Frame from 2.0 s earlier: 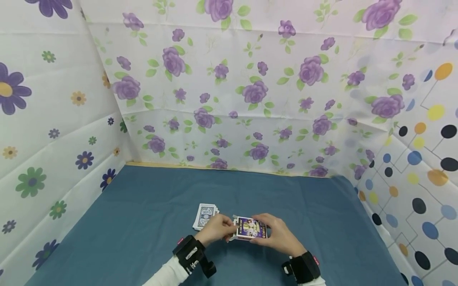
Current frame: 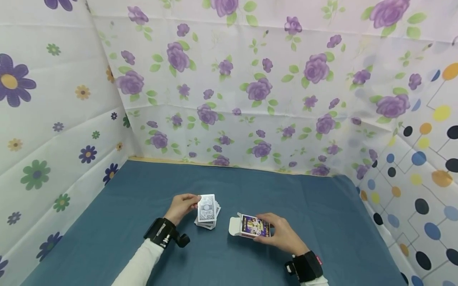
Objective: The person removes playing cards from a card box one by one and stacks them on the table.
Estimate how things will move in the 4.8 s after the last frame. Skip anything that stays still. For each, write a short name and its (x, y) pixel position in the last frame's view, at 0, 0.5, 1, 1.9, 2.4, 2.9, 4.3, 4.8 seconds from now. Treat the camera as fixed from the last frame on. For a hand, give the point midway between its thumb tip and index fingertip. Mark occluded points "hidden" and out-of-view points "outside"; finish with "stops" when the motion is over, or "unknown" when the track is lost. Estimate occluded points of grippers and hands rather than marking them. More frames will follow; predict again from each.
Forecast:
blue-backed playing card: hidden hidden hidden hidden hidden (236, 226) (208, 210) (206, 210)
left hand: (199, 196) (199, 198) (201, 199) (227, 214) (233, 228) (233, 227) (200, 196) (201, 194)

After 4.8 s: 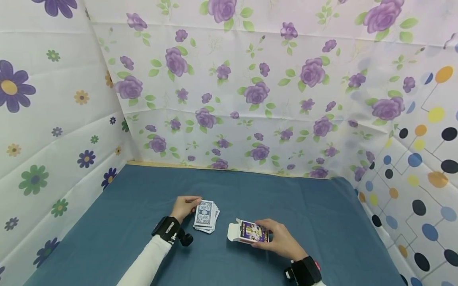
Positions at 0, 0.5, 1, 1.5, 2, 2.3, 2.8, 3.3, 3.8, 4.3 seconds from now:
blue-backed playing card: hidden hidden hidden hidden hidden hidden (234, 227) (230, 223) (226, 220) (208, 222)
left hand: (199, 197) (200, 199) (200, 199) (211, 205) (234, 227) (232, 231) (232, 229) (224, 222) (215, 216) (202, 208)

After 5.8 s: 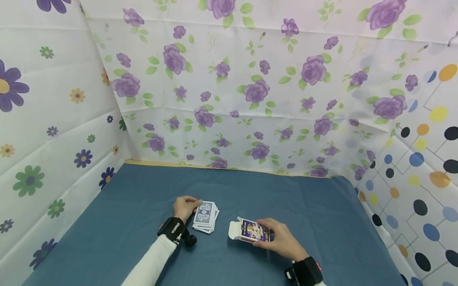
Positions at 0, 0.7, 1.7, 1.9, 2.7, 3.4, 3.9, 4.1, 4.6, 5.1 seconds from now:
blue-backed playing card: hidden hidden (235, 230) (233, 230) (207, 215) (197, 211) (202, 213) stops
left hand: (199, 200) (224, 218) (232, 233) (230, 232) (197, 207) (193, 199) (198, 202) (197, 203) (209, 204) (230, 231)

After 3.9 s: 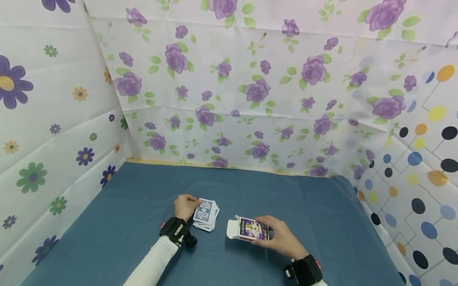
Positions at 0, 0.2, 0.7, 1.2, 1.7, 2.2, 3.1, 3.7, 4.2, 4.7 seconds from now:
blue-backed playing card: hidden hidden hidden hidden (232, 219) (224, 211) (201, 208) stops
left hand: (198, 200) (198, 201) (209, 203) (230, 229) (228, 223) (212, 207) (195, 196) (197, 201) (224, 216) (230, 227)

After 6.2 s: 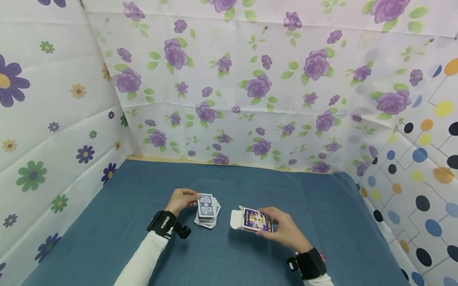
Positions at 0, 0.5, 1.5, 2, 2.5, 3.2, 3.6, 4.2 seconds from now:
blue-backed playing card: hidden hidden hidden (235, 218) (222, 208) (203, 204) (208, 207) (211, 209)
left hand: (198, 194) (195, 196) (233, 223) (228, 221) (209, 204) (197, 193) (200, 197) (205, 196)

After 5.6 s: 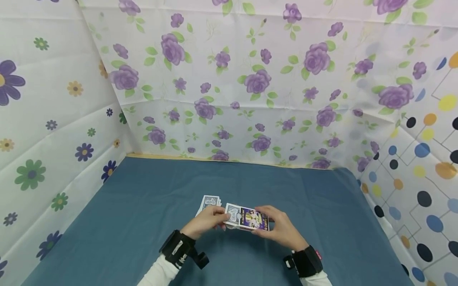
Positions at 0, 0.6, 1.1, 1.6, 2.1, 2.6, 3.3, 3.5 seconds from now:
blue-backed playing card: (233, 214) (215, 204) (206, 204) (209, 206) (206, 201) stops
left hand: (227, 217) (205, 198) (200, 193) (202, 195) (198, 190) (234, 217) (224, 215) (217, 207)

